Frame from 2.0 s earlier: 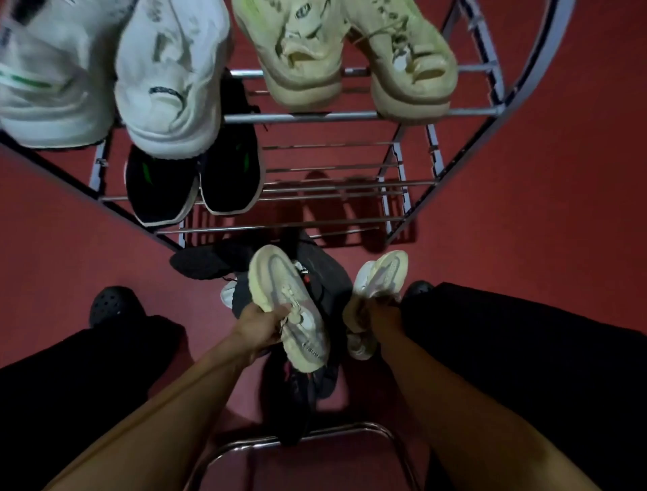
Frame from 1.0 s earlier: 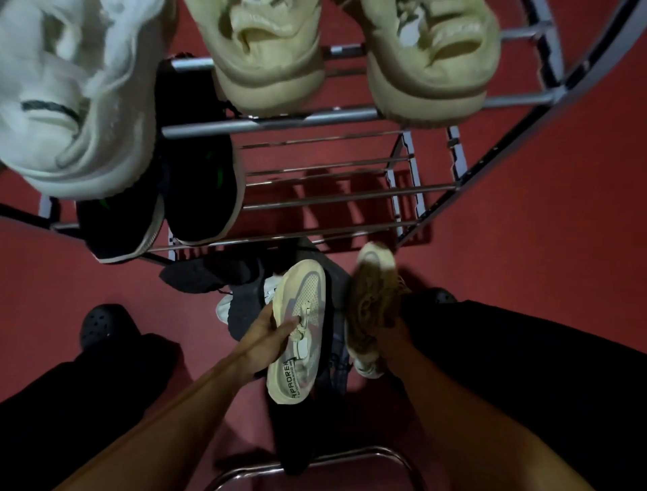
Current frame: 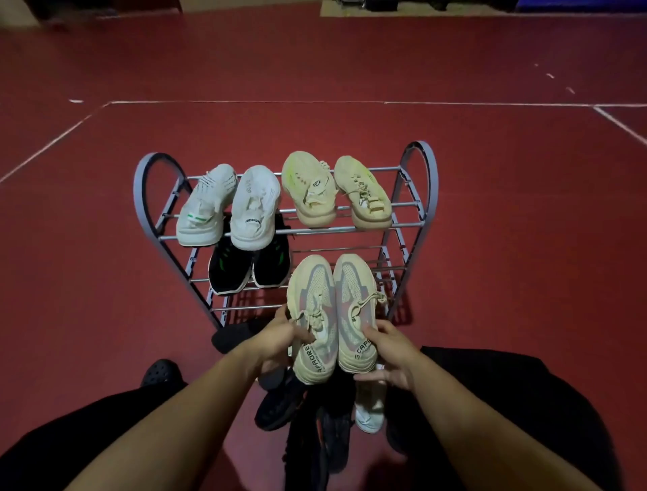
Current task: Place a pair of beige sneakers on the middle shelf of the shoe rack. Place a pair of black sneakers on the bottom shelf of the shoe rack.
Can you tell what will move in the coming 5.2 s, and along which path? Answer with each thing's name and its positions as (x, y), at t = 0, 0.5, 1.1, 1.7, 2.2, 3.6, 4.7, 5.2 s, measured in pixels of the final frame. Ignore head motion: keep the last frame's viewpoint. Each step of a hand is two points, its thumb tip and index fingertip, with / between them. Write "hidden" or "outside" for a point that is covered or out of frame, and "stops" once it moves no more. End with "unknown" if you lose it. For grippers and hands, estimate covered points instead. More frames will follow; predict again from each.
beige sneaker with grey panels: (312, 317) (318, 268) (326, 254) stops
beige sneaker with grey panels: (356, 311) (356, 265) (358, 253) (362, 249) stops
black sneaker with grey mesh pattern: (239, 335) (239, 335) (239, 335) (239, 335) (239, 335) (278, 369) (232, 395) (239, 415)
left hand: (313, 344)/(309, 307) (312, 265)/(309, 260) (321, 257)/(319, 244) (278, 354)/(272, 342) (268, 347)/(257, 334) (252, 392)/(233, 346) (224, 363)/(220, 364) (235, 391)/(238, 372)
right hand: (359, 327)/(361, 330) (364, 262)/(360, 272) (366, 256)/(366, 254) (322, 350)/(324, 332) (305, 348)/(308, 340) (271, 362)/(269, 361) (256, 336)/(289, 339) (243, 339)/(263, 338)

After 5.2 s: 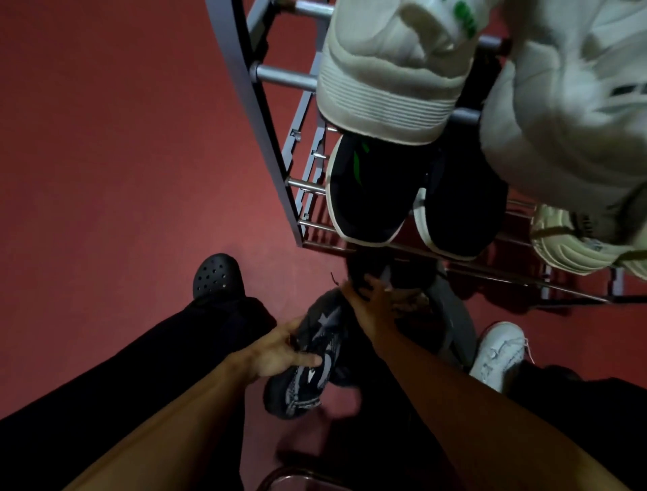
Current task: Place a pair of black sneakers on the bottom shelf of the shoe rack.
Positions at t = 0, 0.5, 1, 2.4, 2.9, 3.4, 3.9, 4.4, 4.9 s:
black sneaker with grey mesh pattern: (308, 356) (366, 313) (366, 297) (464, 431) (403, 352) (419, 423) (414, 427) (381, 317) (359, 247)
black sneaker with grey mesh pattern: (394, 278) (433, 313) (448, 317) (484, 371) (501, 370) (528, 431) (509, 442) (462, 319) (426, 261)
left hand: (323, 363)/(326, 328) (327, 306)/(330, 318) (353, 325)/(350, 306) (470, 390)/(430, 372) (502, 418)/(415, 386) (446, 489)/(426, 433) (413, 475)/(409, 426) (358, 335)/(354, 307) (345, 236)/(347, 227)
right hand: (339, 280)/(361, 277) (460, 293)/(461, 314) (490, 347)/(480, 358) (532, 423)/(494, 409) (533, 418)/(499, 409) (543, 466)/(518, 444) (498, 473)/(479, 439) (449, 361)/(447, 333) (414, 275)/(412, 271)

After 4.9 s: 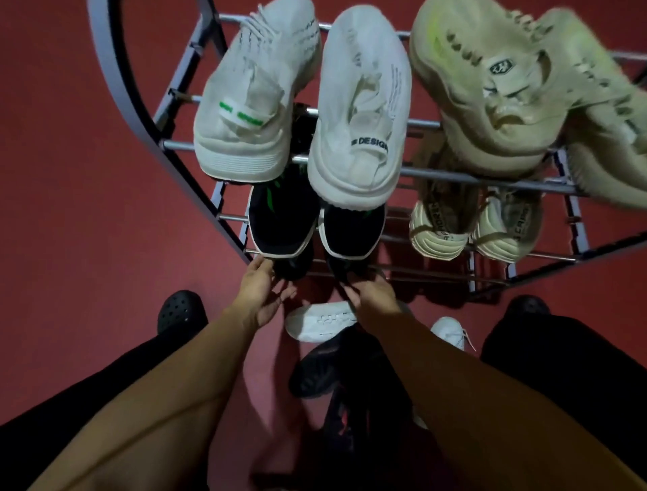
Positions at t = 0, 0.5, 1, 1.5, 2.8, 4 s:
black sneaker with red heel tab: (326, 366) (326, 366) (326, 366) (340, 359) (330, 336) (377, 389)
left hand: (280, 258)/(283, 250) (283, 281)/(277, 260) (294, 313)/(280, 284) (327, 376)/(310, 355) (335, 385)/(335, 395) (348, 416)/(348, 419)
right hand: (345, 284)/(347, 281) (328, 278)/(328, 285) (335, 317)/(344, 298) (370, 373)/(382, 345) (365, 391)/(362, 382) (406, 399)/(404, 409)

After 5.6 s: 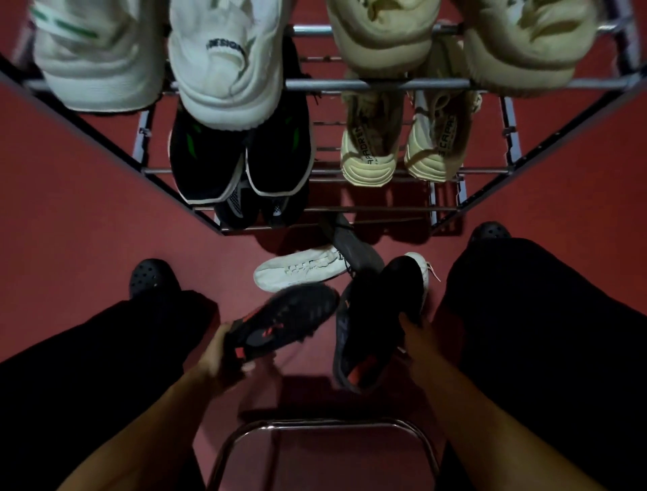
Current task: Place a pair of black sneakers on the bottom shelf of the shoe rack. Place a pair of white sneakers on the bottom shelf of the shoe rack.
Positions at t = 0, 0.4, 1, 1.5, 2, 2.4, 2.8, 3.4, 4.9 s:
black sneaker with red heel tab: (374, 324) (365, 326) (351, 311) (370, 311) (403, 300) (415, 274) (409, 230) (409, 202) (407, 202)
black sneaker with red heel tab: (281, 321) (285, 316) (290, 311) (299, 326) (336, 363) (357, 302) (360, 235) (365, 208) (355, 203)
right hand: (394, 314)/(401, 312) (377, 313)/(382, 311) (360, 298)/(369, 300) (394, 285)/(386, 298) (416, 307)/(400, 293) (436, 285)/(423, 279) (432, 215)/(429, 213) (415, 202)/(416, 203) (370, 308)/(375, 292)

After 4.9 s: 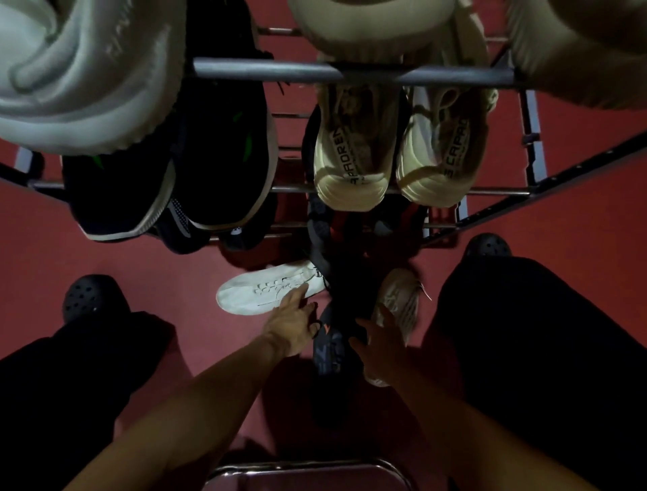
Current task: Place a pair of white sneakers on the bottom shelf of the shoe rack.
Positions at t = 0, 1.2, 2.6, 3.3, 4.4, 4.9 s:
white lace-up sneaker: (270, 288) (238, 314) (198, 377) (220, 339) (232, 312) (223, 318)
white lace-up sneaker: (396, 314) (396, 314) (305, 308) (320, 317) (302, 305) (299, 303)
left hand: (319, 322)/(312, 302) (259, 360)/(268, 364) (289, 335)/(298, 345) (228, 353)/(233, 354) (249, 334)/(253, 334) (234, 352)/(235, 336)
right hand: (352, 337)/(357, 316) (359, 359)/(365, 356) (275, 386)/(281, 369) (322, 358)/(339, 347) (281, 329)/(300, 338) (290, 353)/(295, 340)

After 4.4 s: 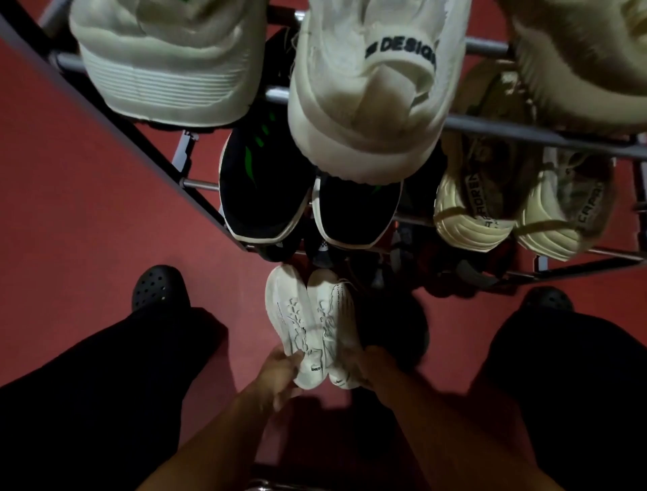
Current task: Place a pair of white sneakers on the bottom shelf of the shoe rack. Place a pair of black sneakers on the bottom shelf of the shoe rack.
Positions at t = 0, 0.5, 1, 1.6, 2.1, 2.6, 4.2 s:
white lace-up sneaker: (295, 324) (291, 329) (271, 375) (283, 306) (289, 264) hidden (346, 251)
white lace-up sneaker: (339, 327) (338, 332) (334, 370) (334, 309) (325, 265) hidden hidden
left hand: (306, 348)/(308, 349) (295, 365)/(294, 349) (269, 409)/(274, 397) (272, 321)/(275, 318) (270, 270)/(282, 269) (294, 293)/(296, 281) (401, 331)/(402, 342)
right hand: (338, 350)/(349, 362) (347, 375)/(349, 363) (349, 416)/(350, 421) (341, 328)/(333, 330) (347, 267)/(345, 268) (328, 300)/(325, 289) (423, 350)/(420, 346)

